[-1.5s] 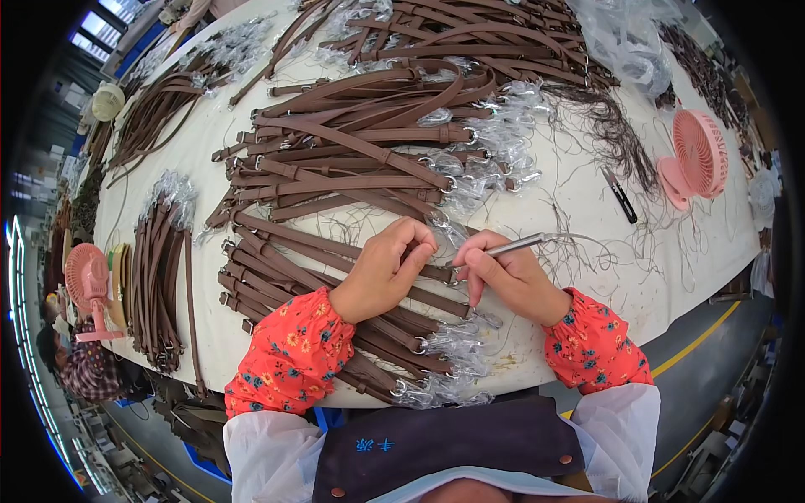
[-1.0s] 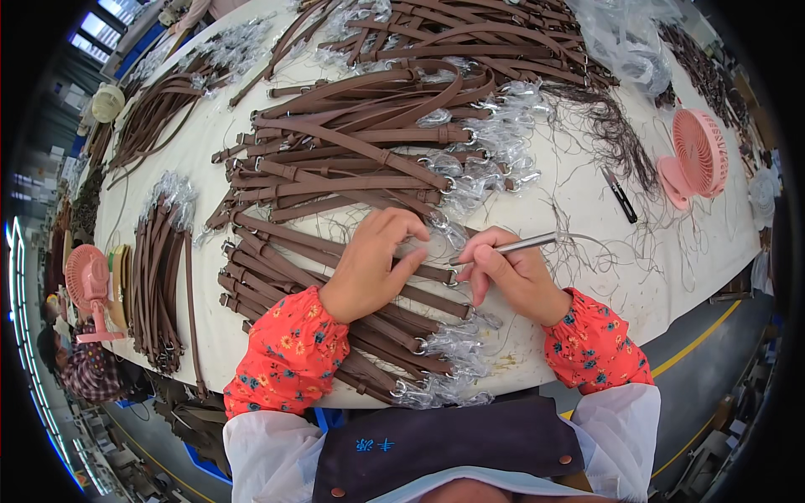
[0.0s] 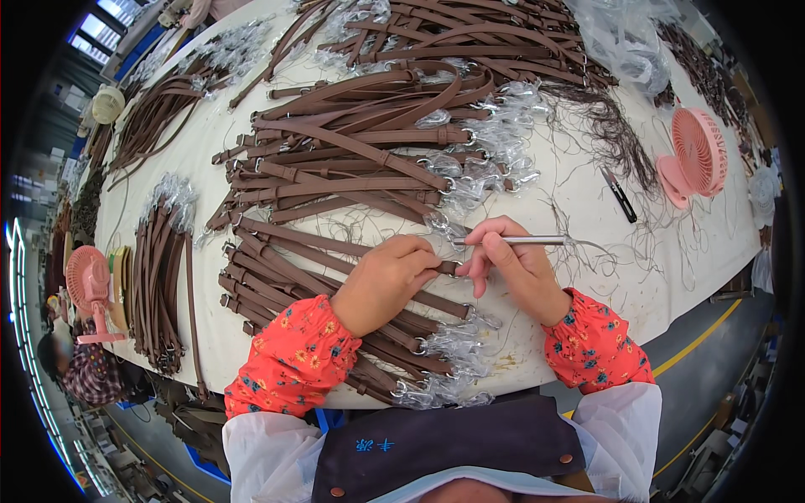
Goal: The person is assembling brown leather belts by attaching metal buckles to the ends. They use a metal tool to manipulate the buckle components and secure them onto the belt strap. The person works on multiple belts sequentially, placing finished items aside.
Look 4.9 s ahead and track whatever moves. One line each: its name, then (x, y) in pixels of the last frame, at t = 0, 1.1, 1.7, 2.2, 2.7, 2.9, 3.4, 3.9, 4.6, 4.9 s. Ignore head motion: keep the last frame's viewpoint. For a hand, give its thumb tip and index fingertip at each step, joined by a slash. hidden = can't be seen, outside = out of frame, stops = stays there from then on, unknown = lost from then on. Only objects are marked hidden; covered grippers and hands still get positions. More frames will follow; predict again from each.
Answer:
corded silver pen-shaped tool: (513, 240) (510, 240) (505, 245) (503, 246) (503, 247) (503, 247) (510, 244) (517, 239) (529, 231) (523, 234)
brown leather strap with metal clasp: (342, 246) (343, 244) (342, 247) (341, 248) (341, 248) (341, 248) (312, 240) (312, 240) (341, 245) (341, 249)
left hand: (430, 276)/(437, 264) (428, 271)/(427, 259) (432, 266)/(432, 260) (431, 264)/(431, 257) (431, 264)/(431, 257) (431, 264)/(432, 256) (377, 207)/(375, 201) (239, 172)/(240, 161) (439, 262)/(443, 248) (437, 255)/(437, 251)
right hand: (490, 237)/(469, 244) (486, 238)/(469, 251) (480, 245)/(468, 264) (477, 248)/(463, 263) unknown

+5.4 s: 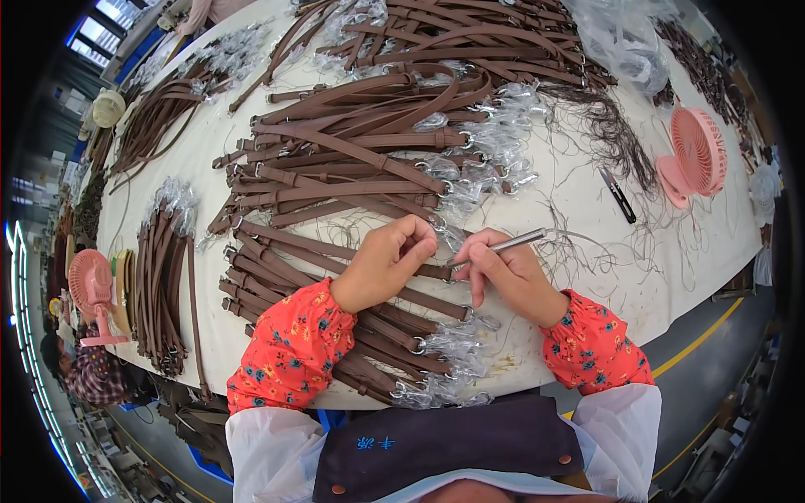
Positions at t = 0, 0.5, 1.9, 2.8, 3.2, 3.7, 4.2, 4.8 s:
corded silver pen-shaped tool: (503, 246) (501, 247) (517, 249) (484, 255) (472, 279) (490, 258) (473, 276) (492, 267)
brown leather strap with metal clasp: (342, 253) (343, 254) (341, 252) (312, 260) (312, 260) hidden hidden hidden
brown leather strap with metal clasp: (352, 199) (352, 199) (352, 199) (348, 202) (345, 223) (347, 219) (335, 239) (337, 253)
left hand: (430, 246)/(428, 246) (431, 246)/(429, 246) (425, 245)/(429, 240) (403, 223)/(403, 192) (417, 243)/(427, 196) (406, 265)/(411, 241) (414, 268)/(406, 250) (423, 284)/(426, 261)
right hand: (476, 247)/(462, 263) (474, 249)/(460, 262) (490, 247)/(473, 253) (467, 275)/(466, 253) (457, 301)/(455, 283) (467, 262)/(471, 248) (458, 288)/(460, 275) (471, 274)/(463, 254)

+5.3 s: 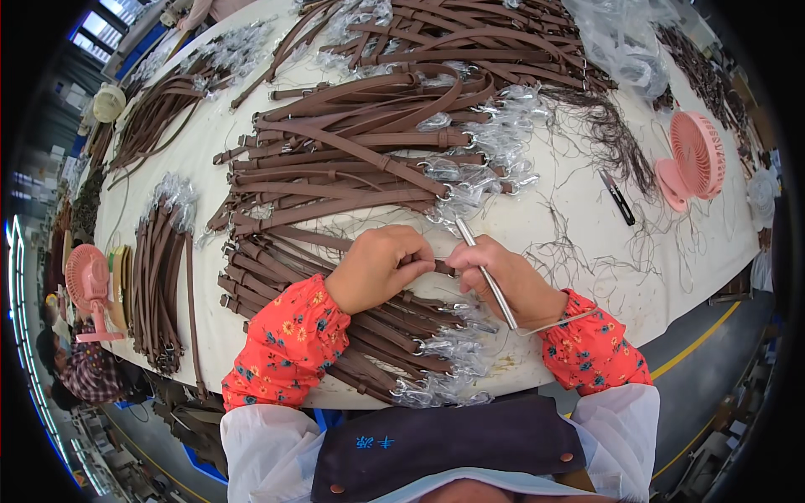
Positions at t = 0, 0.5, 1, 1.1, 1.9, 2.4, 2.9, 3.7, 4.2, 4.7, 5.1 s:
corded silver pen-shaped tool: (484, 272) (504, 251) (499, 252) (499, 252) (503, 248) (503, 248) (508, 247) (524, 236) (517, 241) (503, 251) (501, 251)
left hand: (426, 268)/(424, 261) (429, 265)/(426, 257) (429, 265)/(426, 257) (429, 265)/(426, 258) (425, 284)/(420, 277) (426, 286)/(422, 278) (427, 280)/(429, 261) (440, 274)/(448, 262) (434, 258)/(432, 251) stops
right hand: (465, 283)/(455, 263) (474, 257)/(465, 267) (470, 259)/(463, 267) (471, 258)/(462, 268) (476, 252)/(465, 259) (474, 254)/(465, 262) (484, 248)/(469, 253) (509, 228)/(486, 229) (496, 239)/(476, 245) (475, 252)/(463, 260) (473, 252)/(462, 259)

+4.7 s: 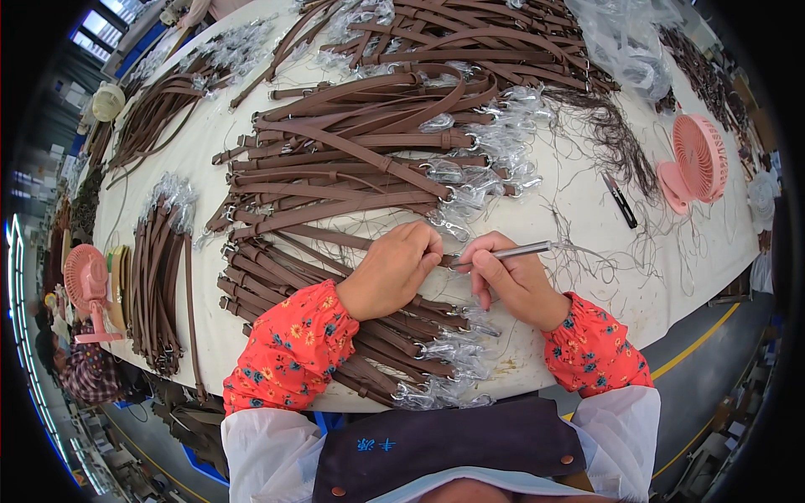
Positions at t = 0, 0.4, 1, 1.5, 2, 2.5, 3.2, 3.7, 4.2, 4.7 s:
corded silver pen-shaped tool: (506, 254) (504, 254) (519, 248) (524, 246) (508, 252) (505, 249) (505, 249) (512, 251) (529, 245) (520, 252)
brown leather strap with metal clasp: (345, 239) (345, 239) (345, 241) (343, 242) (342, 241) (344, 242) (345, 243) (336, 255) hidden hidden
brown leather strap with metal clasp: (335, 207) (335, 207) (335, 207) (335, 207) (335, 207) (335, 207) (335, 207) (335, 207) (320, 219) (324, 234)
left hand: (435, 257)/(431, 249) (435, 257)/(430, 250) (438, 265)/(448, 247) (440, 270)/(444, 259) (437, 254)/(433, 248) (432, 247)/(430, 248) (432, 254)/(431, 253) (425, 281)/(427, 275) (398, 225)/(399, 203) (400, 246)/(403, 239)
right hand: (478, 255)/(465, 263) (476, 255)/(464, 262) (499, 244)/(479, 251) (508, 241)/(485, 250) (482, 254)/(469, 265) (478, 252)/(466, 261) (478, 251)/(464, 261) (490, 251)/(473, 256) (510, 240)/(492, 226) (501, 253)/(485, 238)

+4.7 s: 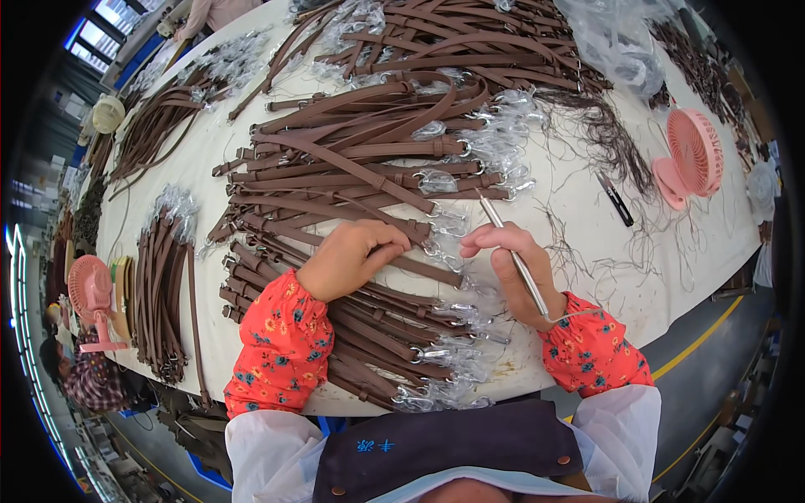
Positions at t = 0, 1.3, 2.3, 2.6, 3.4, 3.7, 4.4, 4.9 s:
corded silver pen-shaped tool: (513, 255) (501, 255) (500, 256) (500, 256) (497, 258) (500, 256) (515, 243) (517, 243)
brown leather strap with metal clasp: (322, 243) (340, 246) (340, 247) (341, 247) (341, 245) (320, 240) (342, 253) (340, 262)
left hand: (397, 252)/(400, 246) (427, 270)/(423, 270) (424, 283)/(420, 277) (425, 284)/(426, 271) (426, 275)/(420, 266) (405, 241)/(401, 234) (430, 285)/(428, 264) (438, 282)/(441, 271)
right hand: (495, 256)/(479, 242) (475, 256)/(461, 268) (475, 258)/(461, 268) (474, 259)/(460, 270) (470, 262)/(457, 274) (474, 259)/(461, 273) (496, 236)/(475, 241) (501, 235)/(477, 241)

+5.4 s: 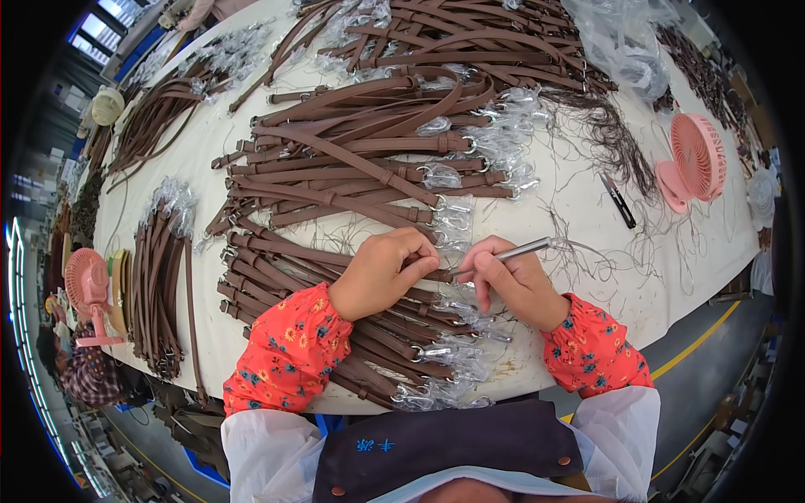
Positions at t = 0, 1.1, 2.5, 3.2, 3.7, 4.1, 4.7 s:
corded silver pen-shaped tool: (506, 254) (503, 255) (518, 245) (479, 272) (516, 249) (508, 248) (503, 255)
brown leather strap with metal clasp: (331, 200) (331, 200) (334, 205) (342, 260) stops
left hand: (431, 264)/(429, 260) (428, 275)/(422, 273) (405, 248)/(413, 233) (430, 275)/(428, 258) (432, 280)/(437, 252) (430, 273)/(430, 264) (430, 270)/(426, 264)
right hand: (481, 258)/(465, 271) (476, 258)/(462, 271) (501, 245)/(480, 238) (474, 279)/(462, 269) (496, 256)/(488, 244) (485, 250)/(474, 259) (475, 260)/(467, 269)

